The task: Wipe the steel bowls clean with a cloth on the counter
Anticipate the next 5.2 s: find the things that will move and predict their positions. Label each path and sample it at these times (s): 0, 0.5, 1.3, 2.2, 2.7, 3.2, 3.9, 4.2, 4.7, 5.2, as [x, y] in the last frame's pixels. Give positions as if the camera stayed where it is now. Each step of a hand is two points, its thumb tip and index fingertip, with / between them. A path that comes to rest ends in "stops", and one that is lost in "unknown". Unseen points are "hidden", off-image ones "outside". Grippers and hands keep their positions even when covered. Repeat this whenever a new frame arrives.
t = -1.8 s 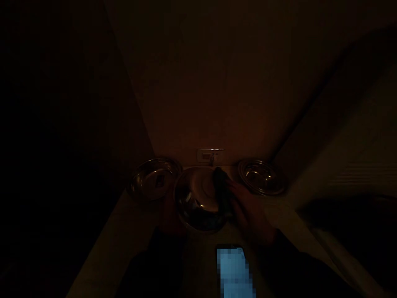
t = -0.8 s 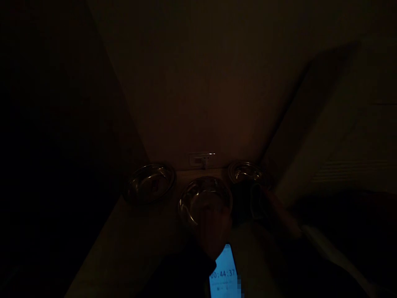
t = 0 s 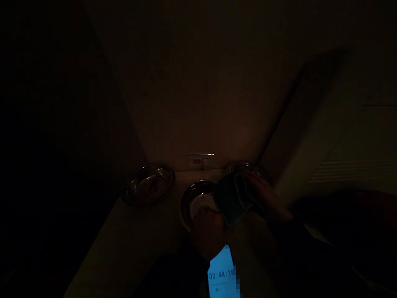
dark green cloth: [233, 197] [213, 176] [208, 177] [216, 166] [201, 168] [216, 171] [200, 216] [203, 216] [199, 223] [200, 224]
left hand: [231, 223]/[222, 225] [213, 185]/[207, 173] unknown
right hand: [244, 175]/[237, 172] [215, 167]/[213, 154] [220, 156]/[218, 154] [215, 157]/[222, 137] [215, 173]/[220, 146] [218, 175]/[215, 167] [197, 206]/[195, 218] [198, 214]/[197, 215] [187, 245]/[185, 218] [197, 244]/[187, 218]

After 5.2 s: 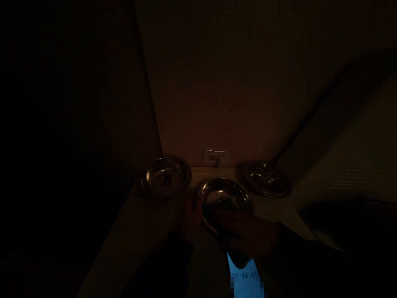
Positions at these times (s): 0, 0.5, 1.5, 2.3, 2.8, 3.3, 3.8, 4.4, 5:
steel bowl: [226, 205] [224, 204] [222, 201] [221, 191] [221, 191] [221, 191] [221, 191] [226, 186] [223, 186]
dark green cloth: [226, 222] [213, 217] [213, 212] [215, 207] [221, 203] [225, 199] [226, 201] [224, 199] [218, 196]
left hand: [200, 193]/[203, 188] [198, 193]/[201, 188] [197, 191]/[201, 186] [198, 204]/[197, 204] [270, 282]/[242, 251] [255, 262]/[233, 247] [215, 197]/[212, 203] [206, 183]/[206, 182] [200, 183]/[200, 178]
right hand: [225, 242]/[209, 214] [209, 234]/[205, 221] [205, 229]/[205, 217] [211, 223]/[212, 216] [218, 217]/[215, 210] [225, 216]/[221, 210] [225, 213]/[221, 207] [220, 210]/[216, 204] [216, 213]/[210, 206]

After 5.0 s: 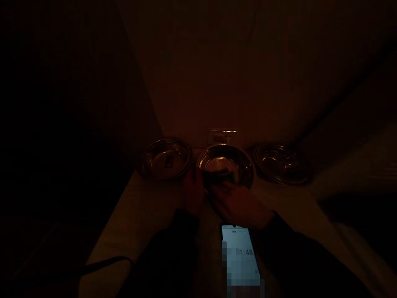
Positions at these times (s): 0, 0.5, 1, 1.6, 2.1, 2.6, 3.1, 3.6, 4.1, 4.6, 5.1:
steel bowl: [226, 171] [222, 172] [225, 173] [225, 175] [223, 176] [225, 176] [225, 179] [227, 179] [228, 177] [227, 179] [223, 177]
dark green cloth: [217, 181] [211, 182] [219, 189] [219, 189] [211, 184] [214, 185] [222, 189] [227, 192] [226, 191] [226, 192] [220, 187]
left hand: [197, 167]/[200, 161] [195, 166]/[200, 164] [197, 167]/[203, 166] [196, 168]/[203, 168] [196, 167]/[203, 168] [197, 167]/[203, 169] [197, 169]/[200, 164] [199, 170]/[201, 163] [200, 169]/[203, 164] [200, 166]/[204, 162] [200, 172]/[198, 163]
right hand: [213, 200]/[209, 192] [207, 196]/[206, 191] [220, 188]/[216, 185] [222, 193]/[220, 192] [208, 200]/[210, 198] [207, 200]/[209, 197] [216, 206]/[219, 203] [223, 211]/[223, 205] [223, 212]/[221, 203] [224, 210]/[228, 205] [216, 204]/[220, 200]

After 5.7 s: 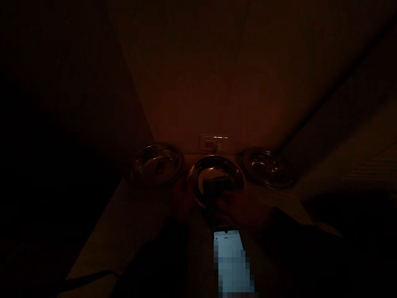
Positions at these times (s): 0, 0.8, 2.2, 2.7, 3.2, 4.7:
right hand: [214, 215]/[217, 208] [209, 210]/[215, 206] [218, 216]/[222, 209] [207, 210]/[212, 205] [217, 216]/[219, 210] [212, 216]/[215, 210]

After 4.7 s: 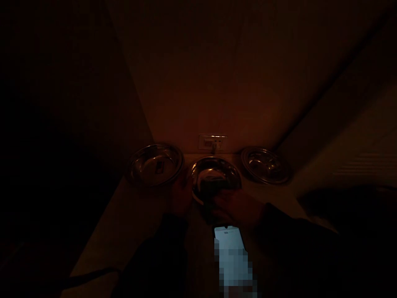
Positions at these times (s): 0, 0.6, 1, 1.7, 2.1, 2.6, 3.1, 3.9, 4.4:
dark green cloth: [211, 195] [208, 192] [211, 192] [210, 192] [213, 195] [215, 196] [220, 194] [221, 174] [215, 166]
right hand: [212, 212]/[214, 207] [207, 208]/[210, 203] [203, 208]/[208, 204] [206, 208]/[211, 204] [210, 213]/[215, 208] [211, 213]/[216, 207] [216, 216]/[220, 208] [228, 176]/[218, 170] [209, 159]/[205, 154]

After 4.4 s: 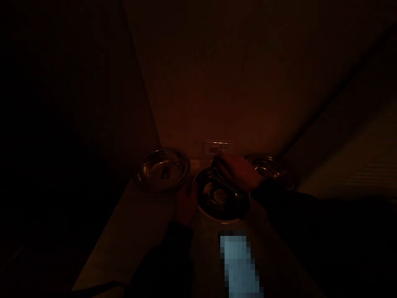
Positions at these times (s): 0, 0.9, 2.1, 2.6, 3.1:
dark green cloth: [223, 172] [211, 195] [216, 191] [208, 188] [204, 203]
left hand: [195, 183]/[196, 176] [190, 183]/[198, 184] [191, 183]/[198, 183] [192, 183]/[199, 185] [187, 183]/[193, 182]
right hand: [218, 166]/[214, 160] [214, 202]/[203, 193] [211, 184]/[204, 174] [206, 190]/[198, 180] [206, 211]/[197, 208]

